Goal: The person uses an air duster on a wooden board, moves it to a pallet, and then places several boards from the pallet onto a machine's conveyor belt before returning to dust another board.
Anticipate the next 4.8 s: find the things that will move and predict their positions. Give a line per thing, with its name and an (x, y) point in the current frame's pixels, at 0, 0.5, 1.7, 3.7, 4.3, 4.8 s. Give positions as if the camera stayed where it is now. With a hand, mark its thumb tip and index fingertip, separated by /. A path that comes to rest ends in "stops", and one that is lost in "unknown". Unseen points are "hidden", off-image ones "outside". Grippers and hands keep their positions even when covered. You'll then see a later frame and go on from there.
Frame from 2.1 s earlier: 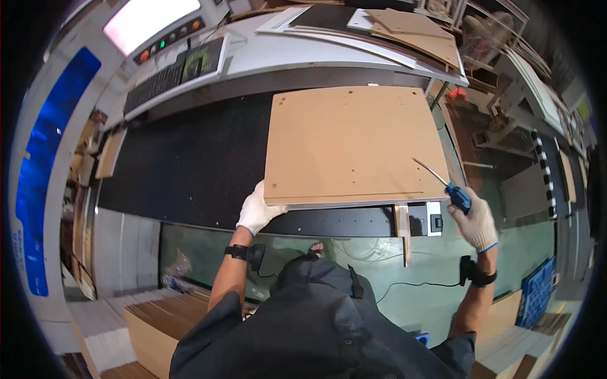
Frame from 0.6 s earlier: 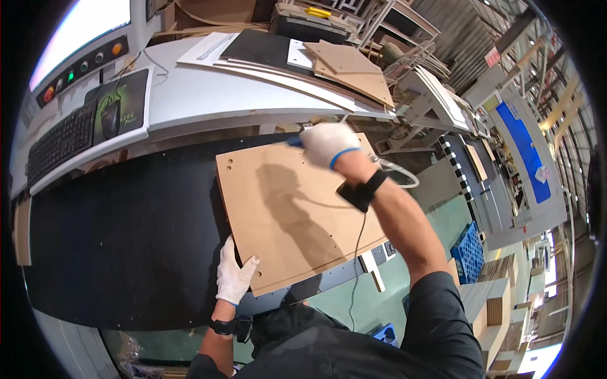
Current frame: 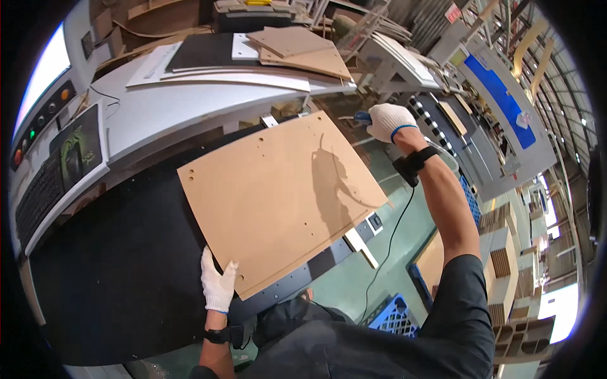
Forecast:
blue air duster gun: (362, 117) (366, 279) hidden hidden hidden hidden
left hand: (232, 264)/(209, 245) (224, 265)/(207, 249) (397, 272)/(391, 264) (461, 172)/(461, 172) (495, 202)/(493, 204) (496, 227)/(493, 228)
right hand: (373, 127)/(378, 122) (376, 286)/(378, 279) (407, 284)/(401, 282) (501, 210)/(499, 210) (503, 241)/(501, 243) (502, 258)/(501, 263)

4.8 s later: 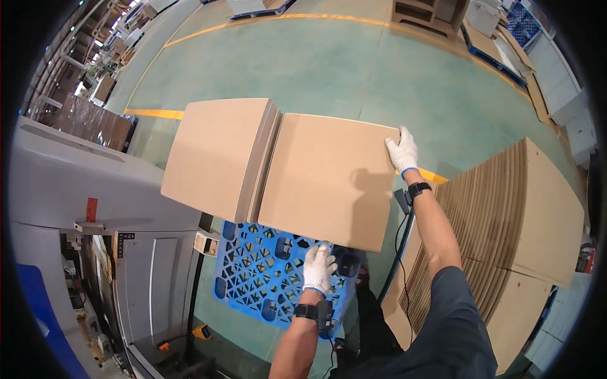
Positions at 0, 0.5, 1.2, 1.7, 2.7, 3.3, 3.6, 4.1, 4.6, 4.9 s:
grooved tan wooden board: (327, 180) (329, 192) outside outside outside (128, 358) (128, 359) (127, 369) (127, 374) (126, 374)
left hand: (321, 247)/(322, 245) (330, 248)/(329, 247) (294, 370)/(302, 360) outside outside (138, 364)/(135, 365) (146, 371)/(143, 372) outside outside outside
right hand: (389, 137)/(401, 128) (401, 157)/(411, 151) outside/(289, 364) outside outside/(157, 367) (133, 356)/(139, 343) (125, 348)/(132, 340) (132, 351)/(134, 349) (142, 361)/(138, 360) (141, 364)/(139, 363)

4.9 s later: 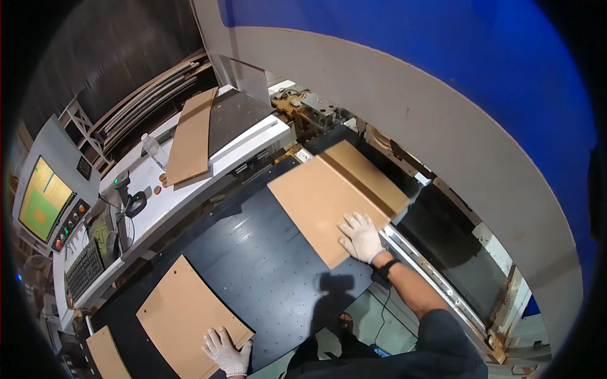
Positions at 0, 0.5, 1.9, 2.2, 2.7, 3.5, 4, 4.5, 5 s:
grooved tan wooden board: (337, 199) (327, 170) (325, 181) (326, 179) (308, 184) (286, 196) (286, 196) hidden hidden
drilled tan wooden board: (190, 320) (192, 317) (193, 326) (192, 324) (186, 329) (187, 347) outside outside (111, 372)
left hand: (250, 345)/(220, 328) (247, 348)/(218, 334) (244, 341)/(219, 329) (246, 342)/(220, 330) (252, 341)/(228, 333) outside outside outside outside
right hand: (342, 240)/(342, 226) (328, 202)/(328, 194) (319, 223)/(314, 207) (321, 224)/(316, 208) (320, 222)/(314, 205) (221, 298)/(214, 279) (221, 340)/(221, 336) (168, 349)/(168, 341) (132, 354)/(139, 355)

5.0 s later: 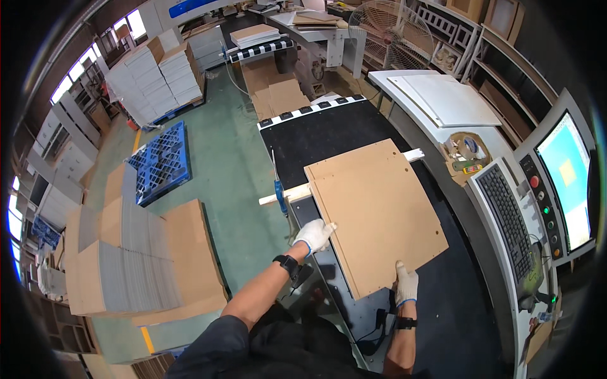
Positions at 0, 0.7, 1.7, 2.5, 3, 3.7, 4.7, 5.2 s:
blue air duster gun: (280, 194) (280, 194) (281, 191) (321, 195) (441, 174) (360, 260) hidden hidden
drilled tan wooden board: (377, 216) (375, 200) (368, 188) (368, 188) (368, 188) (368, 188) (368, 188) hidden
left hand: (336, 223)/(328, 237) (335, 204)/(325, 221) (282, 197)/(288, 182) (240, 217)/(246, 220) (200, 281)/(199, 282) (237, 236)/(239, 238) (203, 214)/(204, 219) (204, 182)/(205, 182)
right hand: (402, 258)/(397, 263) (399, 242)/(401, 249) (358, 296)/(370, 295) (328, 207)/(340, 205) (454, 179)/(457, 182) (357, 274)/(368, 274) (275, 201)/(290, 203) (232, 145)/(237, 148)

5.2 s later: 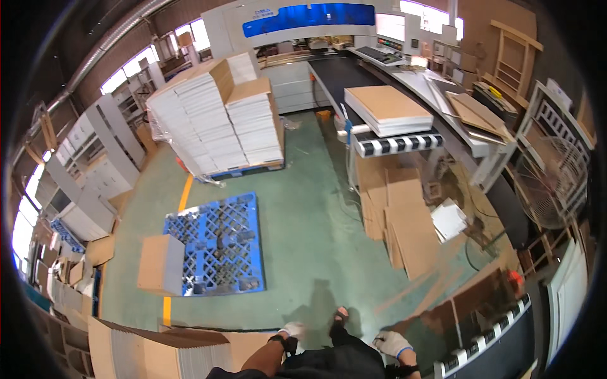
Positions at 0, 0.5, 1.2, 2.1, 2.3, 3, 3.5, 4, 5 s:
grooved white-edged wooden board: (249, 90) (249, 90) (249, 90) (253, 88) (255, 87) (284, 82) (302, 77) (298, 77) (318, 62)
left hand: (301, 334)/(301, 331) (270, 315)/(265, 318) (254, 178)/(254, 178) (234, 129)/(235, 130) (230, 127)/(229, 130) (261, 97)/(262, 103) (284, 78)/(285, 80) (283, 78)/(284, 81) (310, 68)/(312, 69)
right hand: (375, 342)/(378, 342) (322, 217)/(324, 219) (291, 156)/(294, 161) (273, 104)/(274, 107) (282, 104)/(282, 107) (305, 84)/(304, 86) (325, 68)/(327, 71) (336, 74)/(341, 70) (327, 85)/(337, 82)

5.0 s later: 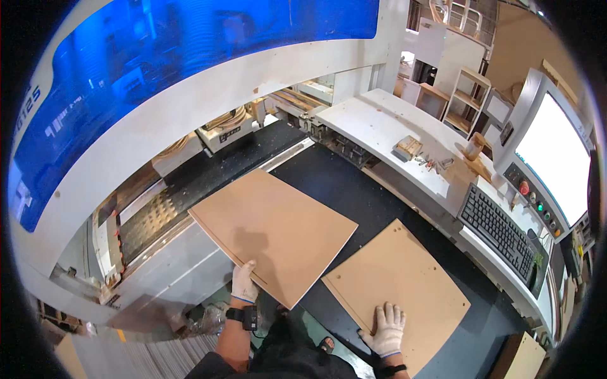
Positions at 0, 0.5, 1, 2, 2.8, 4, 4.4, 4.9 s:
grooved white-edged wooden board: (270, 232) (275, 185) (296, 151) (271, 167) (284, 153) hidden hidden hidden
drilled white-edged wooden board: (398, 294) (407, 290) (405, 284) (400, 283) (384, 281) (392, 324) (436, 360) (478, 378)
left hand: (249, 261)/(251, 253) (272, 257)/(275, 228) (299, 217)/(303, 192) (287, 195)/(291, 174) (284, 197)/(290, 176) (344, 277)/(357, 257) (387, 281)/(383, 290) (438, 335)/(433, 334)
right hand: (361, 334)/(381, 308) (376, 327)/(403, 309) (373, 328)/(401, 314) (378, 313)/(405, 300) (358, 315)/(384, 301) (352, 355)/(356, 352) outside outside

